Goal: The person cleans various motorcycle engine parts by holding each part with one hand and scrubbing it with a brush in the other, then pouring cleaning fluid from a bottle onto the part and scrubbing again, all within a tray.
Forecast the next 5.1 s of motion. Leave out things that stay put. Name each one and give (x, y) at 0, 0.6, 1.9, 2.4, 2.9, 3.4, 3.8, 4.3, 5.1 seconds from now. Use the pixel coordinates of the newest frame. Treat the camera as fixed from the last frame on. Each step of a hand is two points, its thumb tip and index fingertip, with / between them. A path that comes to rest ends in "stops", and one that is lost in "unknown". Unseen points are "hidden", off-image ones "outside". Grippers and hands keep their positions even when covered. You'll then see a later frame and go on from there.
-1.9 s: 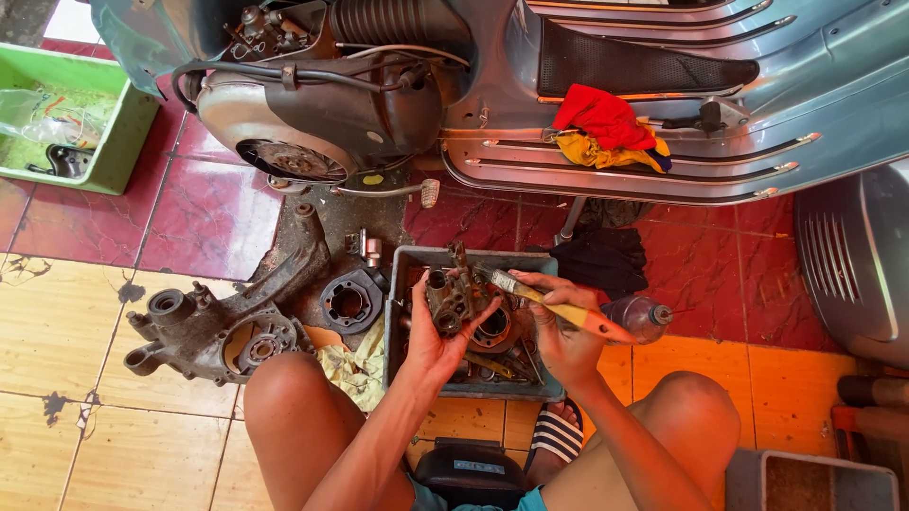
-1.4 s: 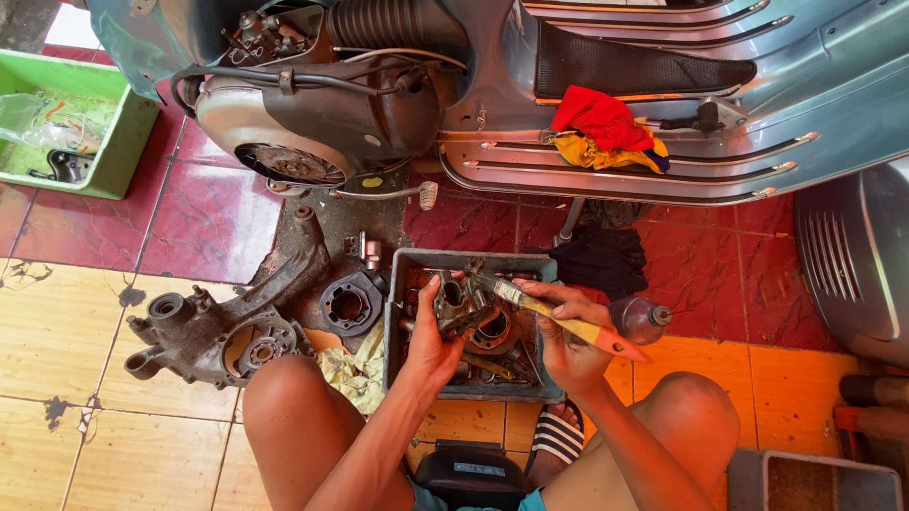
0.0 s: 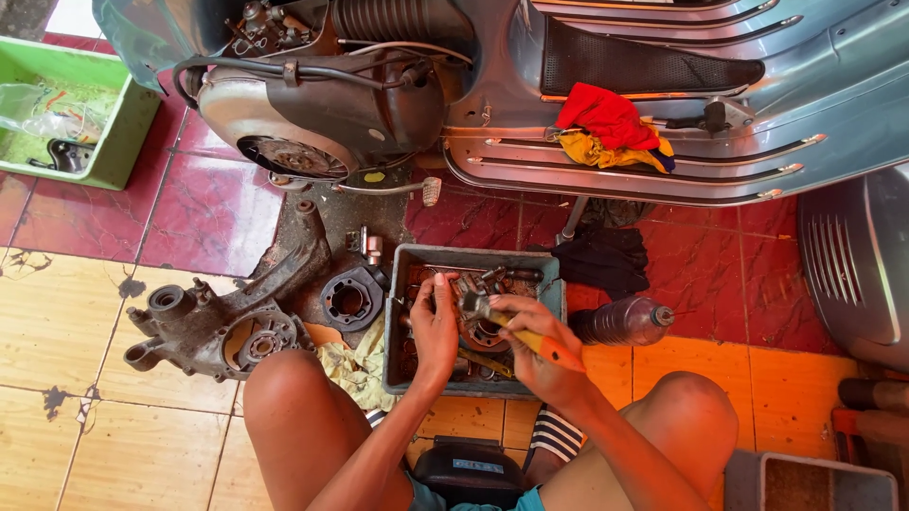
metal carburetor body: (460, 298) (459, 307) (462, 313) (463, 310) (451, 294) (449, 294) (447, 296) (438, 291) (451, 298)
yellow paintbrush with orange tip: (523, 331) (516, 335) (512, 331) (508, 336) (522, 328) (514, 350) (529, 333) (520, 349) (557, 309)
left hand: (436, 277)/(459, 274) (425, 291)/(467, 281) (419, 284)/(471, 289) (428, 279)/(465, 284) (421, 265)/(429, 287) (423, 276)/(443, 281) (423, 275)/(446, 276) (420, 270)/(448, 269) (430, 274)/(462, 265)
right hand: (501, 325)/(510, 325) (491, 325)/(496, 326) (485, 321)/(493, 317) (486, 326)/(491, 324) (500, 320)/(505, 321) (493, 329)/(492, 340) (512, 323)/(520, 325) (497, 332)/(500, 334) (537, 310)/(554, 308)

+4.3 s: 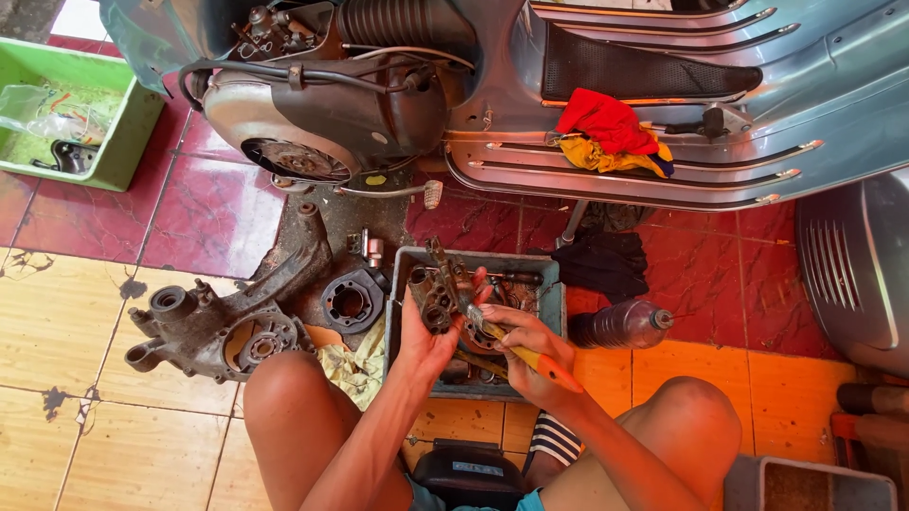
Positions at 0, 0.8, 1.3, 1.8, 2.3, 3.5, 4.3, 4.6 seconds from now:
metal carburetor body: (438, 291) (451, 299) (466, 305) (471, 306) (471, 307) (453, 294) (452, 292) (468, 291)
yellow paintbrush with orange tip: (520, 349) (557, 309) (574, 285) (572, 285) (575, 284) (563, 300) (557, 303) (532, 288)
left hand: (420, 270)/(448, 269) (430, 275)/(462, 265) (445, 278)/(465, 278) (454, 281)/(472, 282) (450, 280)/(468, 281) (421, 261)/(460, 255) (415, 268)/(444, 272) (438, 271)/(449, 270)
right hand: (496, 332)/(500, 334) (537, 310)/(554, 308) (557, 285)/(572, 283) (551, 284)/(563, 283) (555, 283)/(567, 283) (538, 298)/(551, 297) (530, 292)/(538, 286) (509, 288)/(499, 268)

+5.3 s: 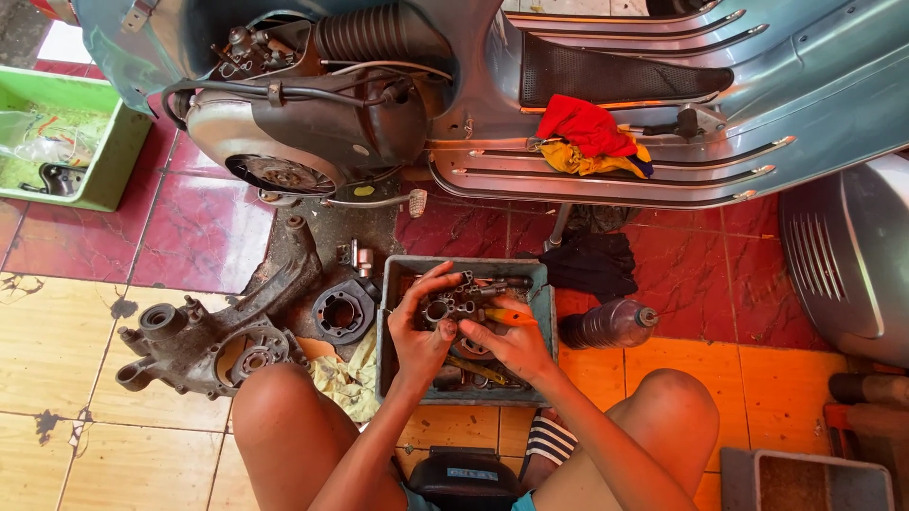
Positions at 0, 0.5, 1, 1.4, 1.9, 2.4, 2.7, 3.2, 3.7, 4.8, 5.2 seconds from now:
metal carburetor body: (457, 302) (475, 294) (458, 299) (423, 281) (449, 293) (461, 316) (451, 315) stops
yellow paintbrush with orange tip: (504, 315) (522, 318) (501, 324) (546, 276) (584, 279) (515, 311) (493, 328) (481, 338) (495, 323) (475, 338) (482, 323)
left hand: (457, 316)/(450, 277) (433, 308)/(433, 266) (454, 320)/(439, 277) (417, 309)/(413, 256) (486, 310)/(449, 273) (495, 326)/(463, 295) (482, 332)/(441, 295) (475, 336)/(442, 299) (481, 329)/(447, 299) (475, 341)/(435, 298) (476, 340)/(438, 305)
right hand: (458, 328)/(463, 309) (477, 319)/(483, 305) (458, 334)/(478, 273) (533, 274)/(525, 250) (563, 279)/(568, 271) (482, 310)/(483, 308) (466, 326)/(470, 332) (462, 334)/(457, 342) (472, 320)/(473, 325) (456, 340)/(456, 346) (466, 331)/(465, 334)

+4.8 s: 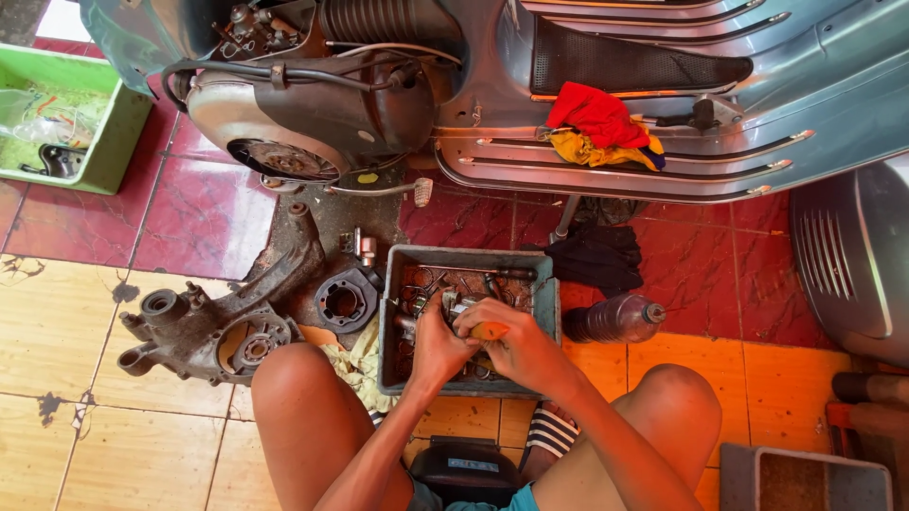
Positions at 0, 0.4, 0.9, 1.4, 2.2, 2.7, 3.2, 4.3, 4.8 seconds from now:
metal carburetor body: (457, 308) (456, 313) (465, 324) (457, 317) (454, 315) (450, 324) (448, 324) (454, 315) (450, 311)
yellow paintbrush with orange tip: (484, 331) (492, 315) (490, 300) (485, 341) (507, 323) (492, 327) (492, 332) (480, 341) (477, 338)
left hand: (483, 333)/(442, 289) (483, 332)/(444, 295) (441, 308)/(468, 304) (429, 287)/(435, 294) (423, 290)/(439, 295) (421, 294)/(442, 295) (430, 293)/(453, 297) (441, 282)/(437, 299) (435, 284)/(419, 304)
right hand: (465, 333)/(466, 339) (475, 323)/(474, 327) (473, 311)/(472, 311) (473, 337)/(471, 349) (484, 311)/(484, 314) (466, 326)/(467, 328) (462, 327)/(465, 330) (473, 339)/(459, 338) (468, 331)/(457, 333)

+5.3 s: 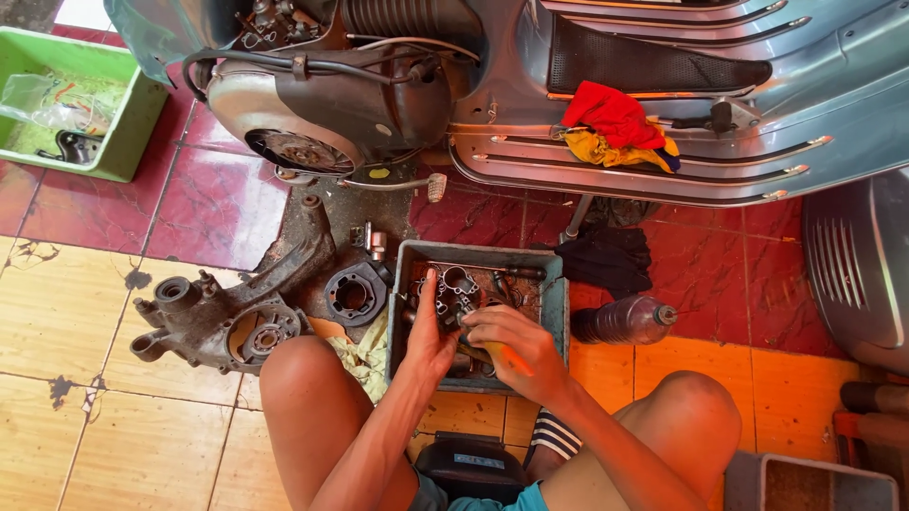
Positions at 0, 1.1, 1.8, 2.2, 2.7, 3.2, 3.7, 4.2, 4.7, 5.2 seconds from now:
yellow paintbrush with orange tip: (496, 348) (496, 355) (489, 366) (491, 362) (527, 315) (512, 320) (516, 327) (528, 338) (503, 330) (500, 332)
left hand: (430, 265)/(443, 280) (414, 271)/(453, 283) (406, 267)/(449, 279) (413, 271)/(446, 284) (436, 272)/(420, 299) (471, 293)/(432, 293) (475, 277)/(435, 268) (444, 281)/(433, 286) (441, 281)/(420, 296) (447, 281)/(416, 296)
right hand: (475, 333)/(464, 338) (486, 339)/(471, 352) (469, 350)/(452, 353) (478, 342)/(457, 343) (504, 301)/(505, 304) (492, 310)/(484, 309) (492, 313)/(488, 322) (496, 326)/(496, 334) (481, 319)/(476, 322) (484, 320)/(476, 323)

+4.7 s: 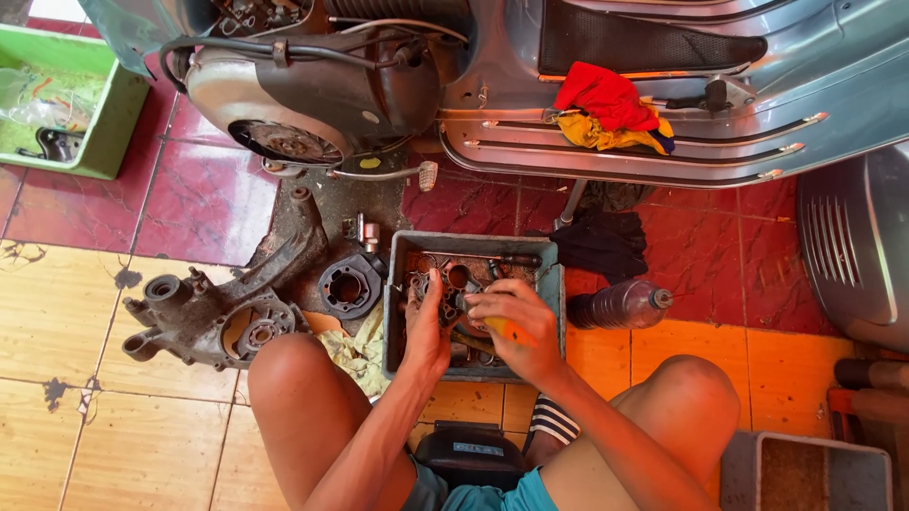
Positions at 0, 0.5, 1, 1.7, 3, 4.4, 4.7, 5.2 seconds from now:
yellow paintbrush with orange tip: (496, 322) (493, 324) (486, 329) (515, 312) (511, 311) (511, 314) (513, 318) (507, 307)
left hand: (434, 274)/(414, 290) (440, 274)/(410, 290) (434, 267)/(412, 295) (433, 280)/(414, 298) (423, 273)/(462, 278) (473, 275)/(427, 266) (474, 272)/(422, 264) (466, 288)/(446, 264)
right hand: (474, 312)/(469, 314) (477, 313)/(469, 316) (470, 321)/(463, 325) (485, 298)/(480, 305) stops

